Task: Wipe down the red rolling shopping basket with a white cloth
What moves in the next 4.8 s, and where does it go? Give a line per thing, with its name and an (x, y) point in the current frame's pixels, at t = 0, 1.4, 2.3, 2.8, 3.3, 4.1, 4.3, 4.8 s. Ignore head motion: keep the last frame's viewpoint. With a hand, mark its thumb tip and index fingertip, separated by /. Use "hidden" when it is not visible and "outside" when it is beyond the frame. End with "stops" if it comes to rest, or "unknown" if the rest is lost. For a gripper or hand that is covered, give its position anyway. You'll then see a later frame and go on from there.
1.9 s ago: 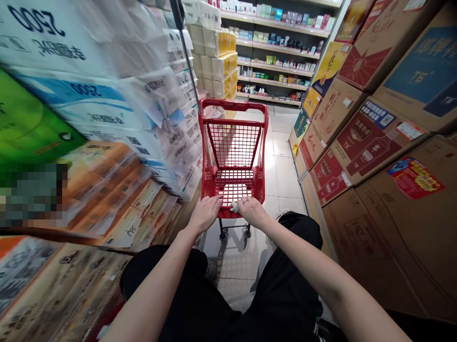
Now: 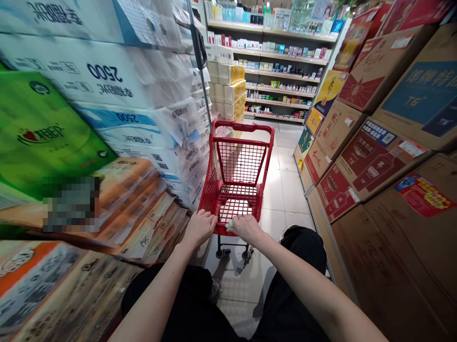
red rolling shopping basket: (237, 190) (241, 189) (243, 187) (243, 186) (246, 187) (251, 184) stops
white cloth: (230, 224) (225, 229) (261, 221) (269, 196) (270, 197) (285, 208) (280, 210) (268, 217)
left hand: (217, 218)/(215, 224) (215, 209)/(212, 196) (217, 202)/(212, 188) (217, 201)/(213, 187) (224, 199)/(219, 191) (244, 201)/(234, 192) (243, 199)/(234, 190) (241, 199)/(229, 189)
right hand: (228, 230)/(237, 223) (226, 234)/(230, 228) (268, 220)/(262, 217) (275, 205)/(276, 191) (276, 205)/(275, 191) (272, 210)/(272, 215) (264, 216)/(261, 213) (273, 222)/(265, 212)

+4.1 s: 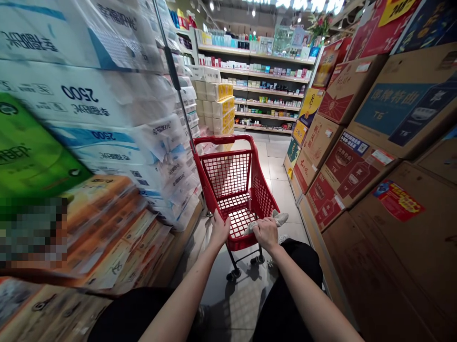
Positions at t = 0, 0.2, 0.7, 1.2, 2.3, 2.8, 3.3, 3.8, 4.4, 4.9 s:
red rolling shopping basket: (235, 199) (234, 198) (235, 200) (236, 199) (238, 196) (238, 193) (242, 195) (245, 192) stops
white cloth: (270, 221) (264, 224) (252, 233) (243, 239) (251, 226) (257, 228) (266, 225) (268, 225) (281, 220) (286, 219)
left hand: (227, 217)/(218, 207) (227, 215)/(218, 205) (224, 215)/(213, 205) (220, 214)/(211, 203) (224, 214)/(226, 203) (229, 215)/(230, 212) (248, 218)/(244, 217) (252, 217)/(247, 217) (259, 218)/(261, 210) (251, 205)/(247, 204)
right hand: (257, 225)/(257, 230) (248, 232)/(246, 229) (257, 238)/(249, 228) (239, 254)/(231, 244) (253, 230)/(252, 229) (234, 233)/(240, 229) (255, 235)/(260, 229) (252, 232)/(256, 228) (267, 229)/(272, 226) (278, 227)/(282, 223)

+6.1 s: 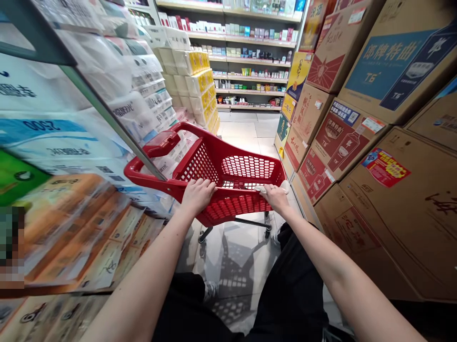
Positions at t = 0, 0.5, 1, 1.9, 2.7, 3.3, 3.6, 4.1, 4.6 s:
white cloth: (271, 189) (241, 189) (232, 189) (224, 189) (260, 188) (248, 190) (253, 189) (216, 190) (214, 189)
left hand: (215, 189)/(212, 189) (216, 190)/(211, 190) (214, 191)/(215, 181) (208, 190)/(208, 189) (208, 190)/(207, 191) (207, 192)/(206, 191) (199, 192)/(198, 189) stops
right hand: (260, 192)/(265, 189) (242, 191)/(237, 186) (223, 191)/(225, 186) (226, 192)/(223, 184) (254, 193)/(255, 184) (243, 193)/(244, 186) (250, 192)/(250, 185) (214, 192)/(215, 185) (215, 192)/(218, 186)

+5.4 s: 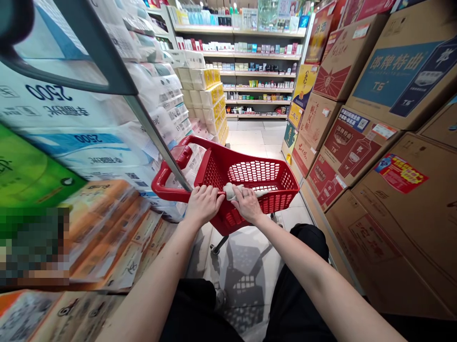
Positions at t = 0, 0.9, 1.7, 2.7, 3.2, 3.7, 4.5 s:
white cloth: (233, 193) (236, 197) (239, 195) (256, 189) (249, 192) (246, 195) (243, 211)
dark smartphone: (36, 240) (21, 239) (47, 237) stops
left hand: (223, 197)/(219, 194) (33, 256)/(28, 243) (174, 195)/(165, 176) (205, 188)/(199, 186) (206, 188)/(200, 188) (212, 187)/(206, 186) (212, 188)/(206, 189)
right hand: (234, 200)/(236, 186) (234, 199)/(234, 192) (236, 197)/(238, 195) (253, 200)/(250, 191) (248, 201)/(242, 193) (250, 200)/(248, 195) (240, 216)/(237, 213)

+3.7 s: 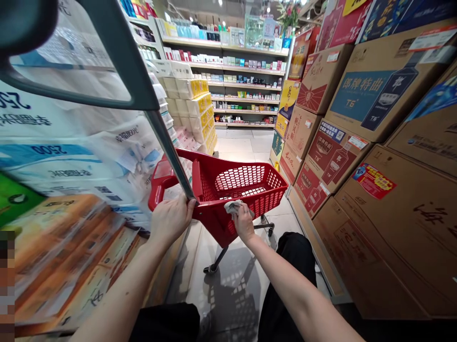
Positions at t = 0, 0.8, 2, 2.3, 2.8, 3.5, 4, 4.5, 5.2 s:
red rolling shopping basket: (222, 196) (221, 197) (221, 198) (221, 198) (219, 202) (218, 201) (218, 203) (219, 200) (213, 203)
white cloth: (233, 208) (230, 225) (227, 202) (222, 204) (213, 208) (208, 207) (201, 209) (202, 209) (179, 193)
left hand: (194, 202)/(188, 200) (194, 203)/(188, 204) (195, 204)/(189, 203) (188, 205)/(185, 205) (185, 209)/(181, 212) (188, 208)/(184, 209) (182, 207)/(184, 194) (175, 197)/(179, 194) (168, 199)/(175, 190)
right hand: (237, 212)/(235, 207) (226, 230)/(223, 227) (235, 204)/(229, 196) (227, 206)/(221, 201) (218, 211)/(210, 203) (202, 213)/(198, 202) (195, 210)/(194, 205) (201, 200)/(198, 207) (183, 196)/(183, 193)

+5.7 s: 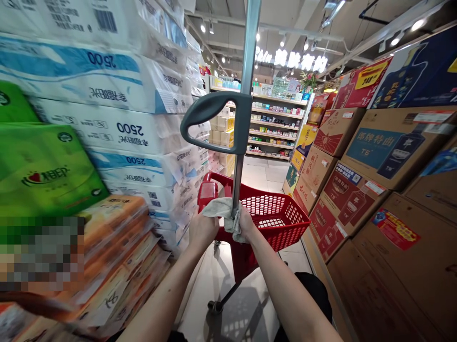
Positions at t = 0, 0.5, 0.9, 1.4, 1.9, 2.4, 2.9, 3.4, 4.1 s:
white cloth: (226, 212) (234, 197) (234, 196) (234, 198) (233, 210) (240, 196) (237, 191) (238, 205) (236, 208)
left hand: (216, 215)/(219, 213) (218, 209)/(218, 199) (219, 209)/(220, 198) (219, 209)/(220, 198) (221, 209)/(222, 200) (226, 208)/(226, 200) stops
right hand: (240, 198)/(231, 209) (234, 201)/(236, 193) (234, 199)/(235, 192) (237, 194)/(235, 193) (235, 206)/(234, 205) (234, 207)/(239, 200) (239, 192)/(239, 192) (234, 209)/(237, 207) (235, 217)/(237, 215)

